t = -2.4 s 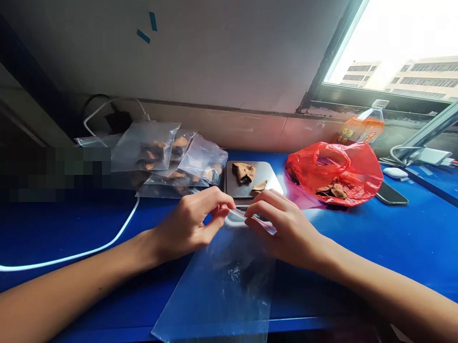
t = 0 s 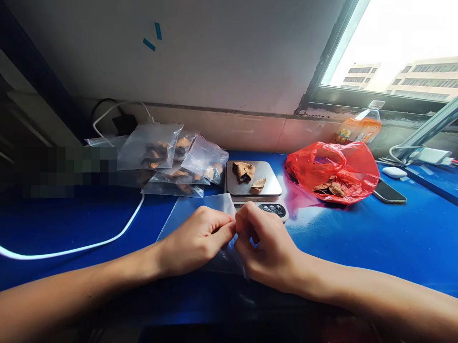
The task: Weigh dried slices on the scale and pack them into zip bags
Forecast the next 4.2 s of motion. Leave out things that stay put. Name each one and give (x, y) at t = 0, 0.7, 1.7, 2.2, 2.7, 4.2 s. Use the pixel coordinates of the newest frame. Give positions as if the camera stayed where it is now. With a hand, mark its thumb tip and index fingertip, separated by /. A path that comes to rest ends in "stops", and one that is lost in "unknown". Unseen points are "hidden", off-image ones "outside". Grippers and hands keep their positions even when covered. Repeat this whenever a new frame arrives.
clear zip bag: (200, 224) (215, 224) (207, 208) (207, 205) (187, 214) (177, 239)
large dried brown slice: (243, 171) (243, 171) (243, 171) (242, 173) (240, 203) hidden
left hand: (244, 228)/(220, 246) (234, 270)/(252, 206) (224, 235)/(234, 169) (225, 231)/(237, 169) (229, 233)/(236, 171) (225, 198)/(218, 166)
right hand: (245, 237)/(248, 238) (228, 255)/(237, 201) (262, 196)/(258, 196) (249, 182)/(243, 171) (253, 218)/(233, 198) (229, 219)/(242, 237)

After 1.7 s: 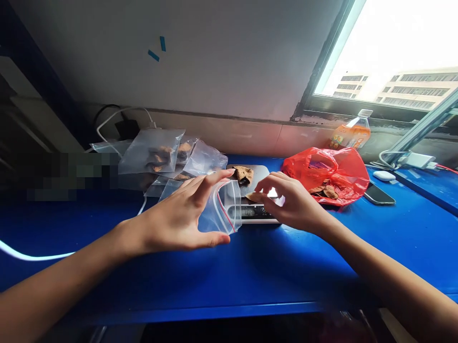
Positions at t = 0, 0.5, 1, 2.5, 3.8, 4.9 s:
clear zip bag: (209, 210) (209, 207) (190, 215) (181, 239) (185, 242) (207, 288)
large dried brown slice: (243, 175) (241, 177) (239, 205) hidden (180, 253) (205, 291)
small dried brown slice: (255, 197) hidden hidden hidden (159, 270) (179, 313)
left hand: (224, 236)/(235, 173) (225, 232)/(237, 173) (229, 234)/(236, 176) (227, 201)/(219, 171) (214, 183)/(208, 193) (235, 216)/(239, 222)
right hand: (259, 199)/(256, 199) (247, 186)/(241, 176) (252, 220)/(234, 201) (229, 221)/(241, 238) (241, 230)/(239, 205) (242, 220)/(242, 219)

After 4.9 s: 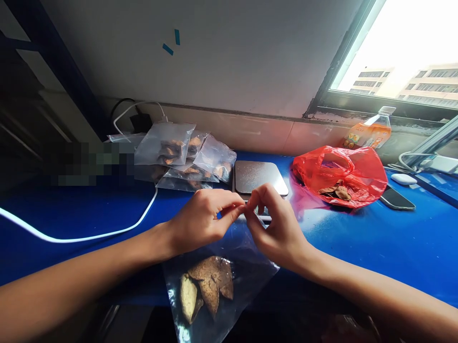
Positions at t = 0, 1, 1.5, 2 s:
clear zip bag: (215, 276) (155, 131) (176, 148) (173, 151)
large dried brown slice: (213, 279) (166, 149) hidden hidden
small dried brown slice: (189, 296) (157, 165) hidden hidden
left hand: (244, 209)/(247, 215) (116, 48)/(130, 73) (203, 125)/(198, 117) (208, 126)/(203, 118)
right hand: (251, 213)/(251, 212) (258, 193)/(255, 185) (254, 197)/(250, 194) (281, 182)/(275, 185)

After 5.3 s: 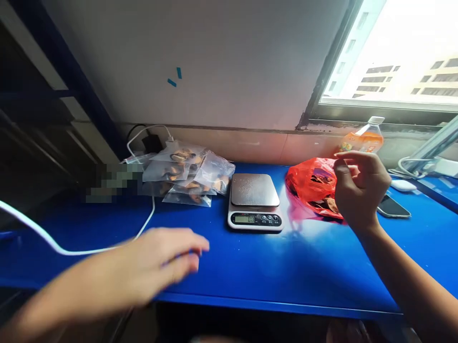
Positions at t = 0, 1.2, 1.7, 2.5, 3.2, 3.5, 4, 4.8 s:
zip bag of dried slices: (215, 173) (219, 179) (223, 212) (225, 220) (216, 207) (213, 209) (212, 210) (217, 201)
right hand: (337, 163)/(336, 159) (259, 198)/(250, 203) (243, 218)/(236, 215) (239, 222)/(233, 212) (243, 215)/(241, 205) (242, 216)/(241, 214) (240, 222)/(240, 214) (256, 212)/(252, 212)

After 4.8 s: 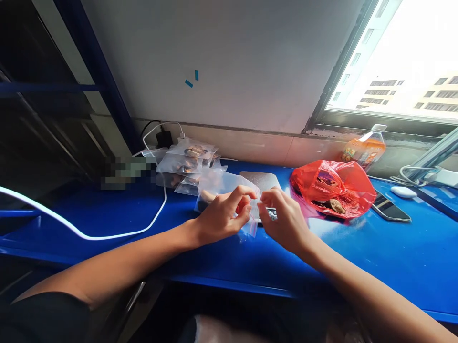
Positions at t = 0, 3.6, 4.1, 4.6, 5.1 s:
clear zip bag: hidden (368, 119) (260, 171) (251, 183) (234, 190)
left hand: (249, 208)/(255, 199) (239, 214)/(243, 214) (229, 176)/(225, 176) (217, 175)/(215, 178) (212, 165)/(209, 170)
right hand: (264, 203)/(260, 202) (443, 116)/(398, 120) (294, 171)/(292, 176) (282, 175)/(278, 195) (268, 190)/(270, 213)

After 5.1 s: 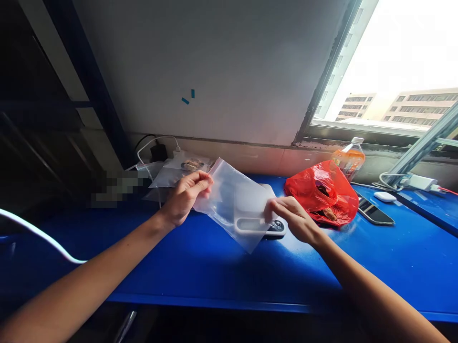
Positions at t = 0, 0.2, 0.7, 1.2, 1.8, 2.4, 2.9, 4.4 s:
clear zip bag: (235, 204) (227, 225) (235, 275) (236, 268) (238, 271) (256, 299) (246, 294) (227, 263)
left hand: (212, 180)/(210, 184) (217, 188)/(212, 193) (240, 222)/(230, 227) (237, 215)/(224, 221) (229, 212)/(221, 222) (237, 248)/(225, 256) (231, 234)/(214, 246) (224, 211)/(221, 217)
right hand: (268, 202)/(271, 225) (270, 211)/(269, 230) (251, 218)/(262, 240) (257, 213)/(268, 236) (253, 226)/(264, 234) (235, 260)/(253, 261) (247, 248)/(274, 244) (260, 220)/(260, 224)

